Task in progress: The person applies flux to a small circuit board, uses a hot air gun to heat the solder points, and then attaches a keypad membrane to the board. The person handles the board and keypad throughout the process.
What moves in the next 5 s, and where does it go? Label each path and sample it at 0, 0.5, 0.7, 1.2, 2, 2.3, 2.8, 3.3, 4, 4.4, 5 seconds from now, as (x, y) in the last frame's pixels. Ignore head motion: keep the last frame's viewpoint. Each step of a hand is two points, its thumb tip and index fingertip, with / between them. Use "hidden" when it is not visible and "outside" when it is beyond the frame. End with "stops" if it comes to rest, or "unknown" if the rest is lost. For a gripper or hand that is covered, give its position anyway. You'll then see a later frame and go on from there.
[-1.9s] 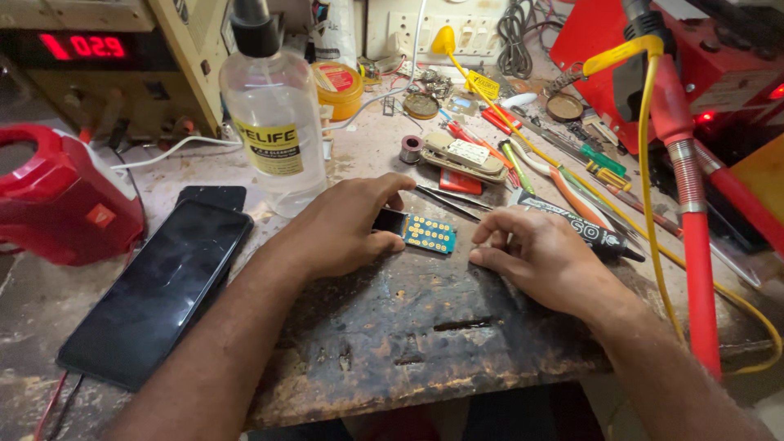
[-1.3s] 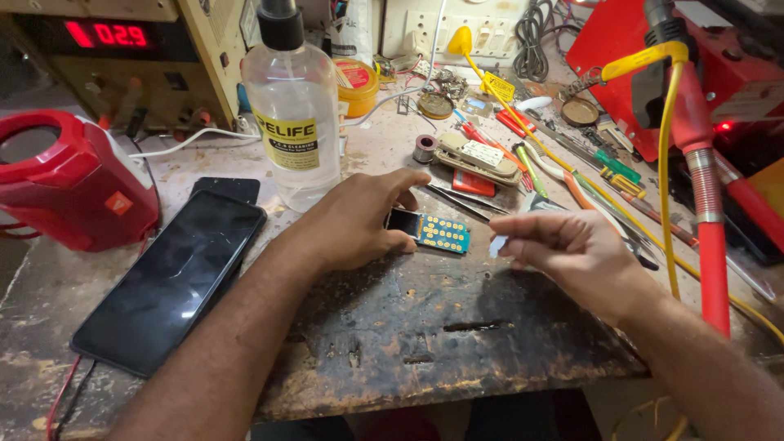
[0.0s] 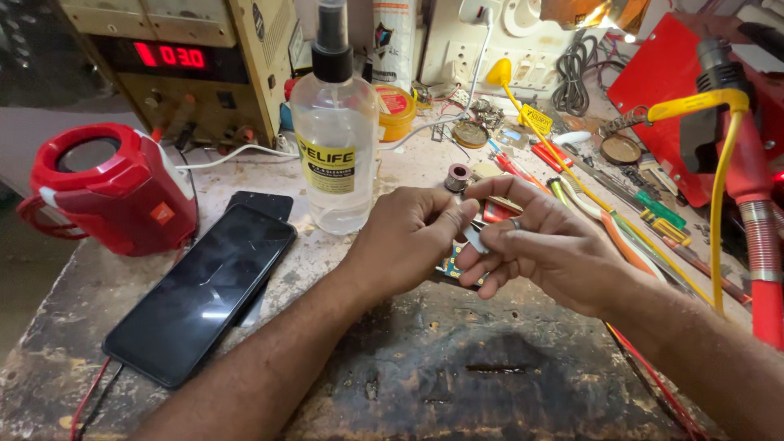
small teal phone circuit board with screen: (448, 266) (448, 266) (448, 266) (448, 266) (456, 262) (454, 261) (455, 262) (459, 263) (470, 263) stops
small thin metal blade: (474, 239) (473, 227) (478, 230) (471, 219) (501, 236) (501, 250) (496, 268) (504, 258) (519, 261) (514, 258) (512, 259)
left hand: (470, 207)/(454, 235) (471, 204)/(452, 230) (480, 206)/(459, 231) (464, 185)/(457, 233) (440, 293)/(446, 224) (439, 283)/(442, 218) (442, 280)/(442, 217) (453, 285)/(447, 221) (480, 304)/(455, 234) stops
right hand: (496, 225)/(473, 199) (479, 241)/(480, 213) (485, 249)/(489, 207) (506, 233)/(505, 208) (505, 245)/(494, 226) (513, 260)/(510, 245) (507, 280)/(506, 271) (513, 272)/(512, 261) (524, 272)/(525, 254) (518, 267)/(519, 256) (514, 269)/(515, 259)

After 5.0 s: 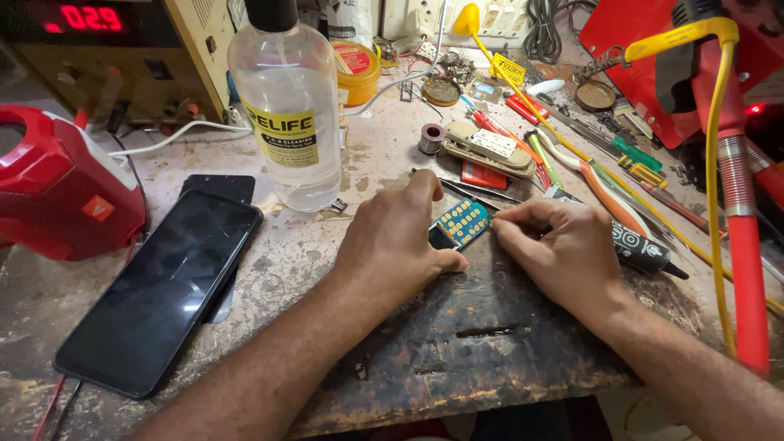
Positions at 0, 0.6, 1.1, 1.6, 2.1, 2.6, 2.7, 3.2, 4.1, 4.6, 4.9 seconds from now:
small thin metal blade: (494, 219) (485, 223) (465, 245) (463, 248) (466, 244) (464, 246) (480, 232) (466, 244) (478, 227) stops
right hand: (497, 230)/(497, 218) (495, 229)/(496, 217) (479, 246)/(479, 234) (476, 252)/(475, 239) (483, 243)/(483, 231) (482, 242)/(481, 229) (486, 238)/(487, 225) (483, 241)/(484, 227) (489, 231)/(490, 221) (495, 228)/(495, 218) (496, 225)/(497, 216)

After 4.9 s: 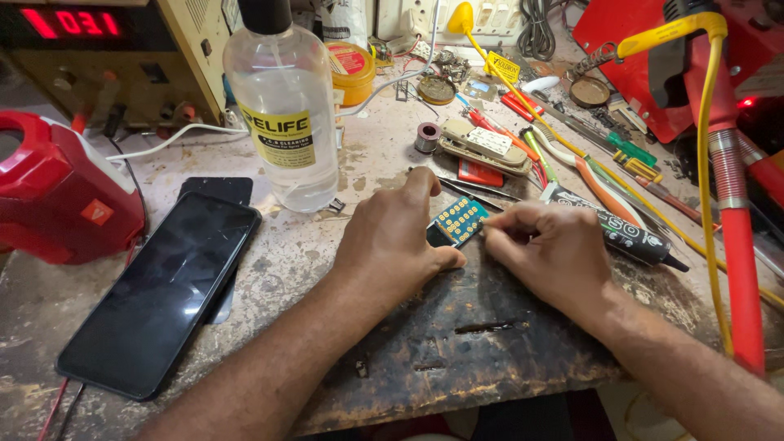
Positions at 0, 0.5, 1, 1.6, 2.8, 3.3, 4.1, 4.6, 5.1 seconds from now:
small thin metal blade: (481, 223) (481, 221) (485, 216) (473, 228) (466, 225) (465, 223) (455, 229) stops
right hand: (494, 222)/(495, 213) (494, 220)/(494, 210) (495, 220)/(496, 210) (481, 236)/(480, 226) (472, 235)/(471, 225) (472, 233)/(470, 224) stops

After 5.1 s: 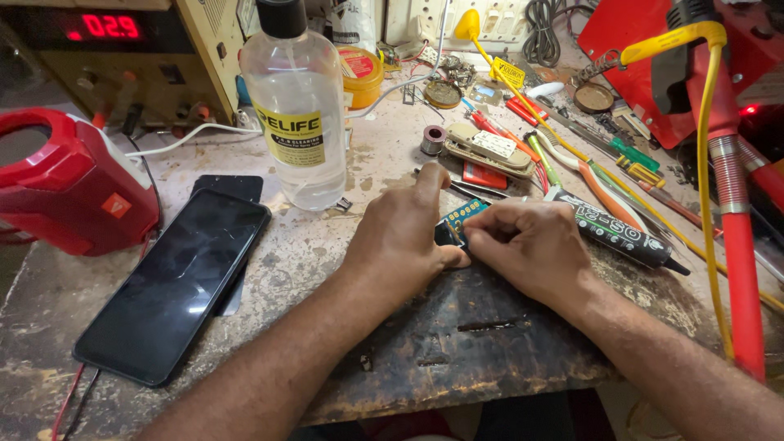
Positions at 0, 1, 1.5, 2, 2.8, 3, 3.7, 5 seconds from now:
small thin metal blade: (463, 229) (469, 216) (470, 216) (471, 219) (482, 218) (466, 237) (466, 239) (490, 213)
right hand: (473, 232)/(472, 221) (473, 226)/(472, 216) (473, 226)/(473, 215) (474, 230)/(473, 219) (485, 226)/(484, 217) (479, 234)/(479, 225) (479, 237)/(477, 228) (492, 221)/(493, 214)

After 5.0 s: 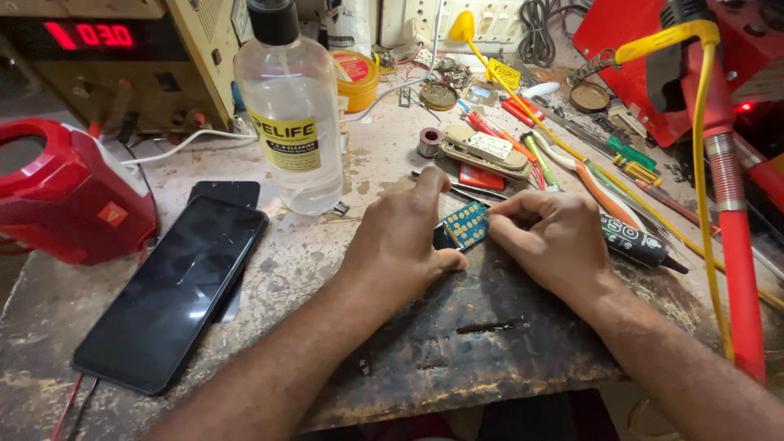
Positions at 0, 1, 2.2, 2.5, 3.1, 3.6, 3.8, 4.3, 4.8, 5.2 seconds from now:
small thin metal blade: (488, 214) (488, 211) (484, 214) (489, 209) (460, 215) (460, 214) (452, 219) (461, 212) (459, 220) (467, 223)
right hand: (490, 222)/(491, 216) (492, 219)/(491, 210) (490, 219)/(489, 212) (490, 215)/(491, 209) (467, 222)/(467, 211) (468, 220)/(468, 211) (465, 225)/(464, 214) (464, 223)/(461, 213) (469, 225)/(468, 213) (474, 227)/(475, 218)

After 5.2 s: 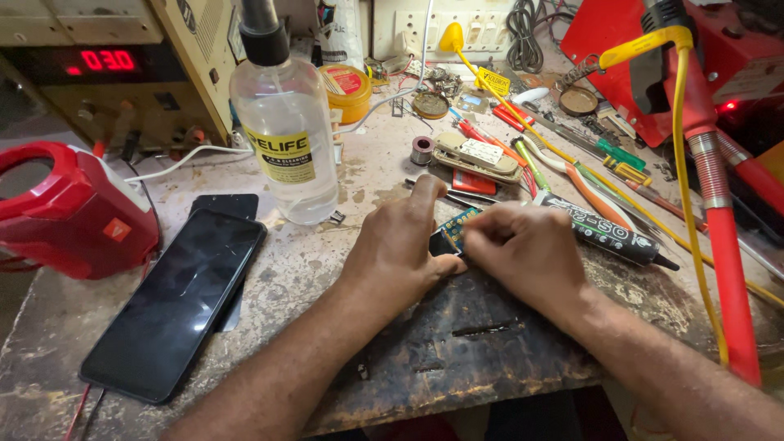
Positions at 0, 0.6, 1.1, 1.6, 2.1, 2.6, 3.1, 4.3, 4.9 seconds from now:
small thin metal blade: (463, 228) (465, 219) (467, 218) (466, 221) (464, 222) (473, 216) (480, 212) (481, 210) (470, 219)
right hand: (470, 232)/(470, 223) (471, 227)/(469, 211) (468, 224)/(470, 218) (471, 222)/(473, 217) (474, 222)/(476, 214) (479, 221)/(479, 211) (481, 217)/(483, 209) (485, 214)/(487, 207) (479, 219)/(480, 212)

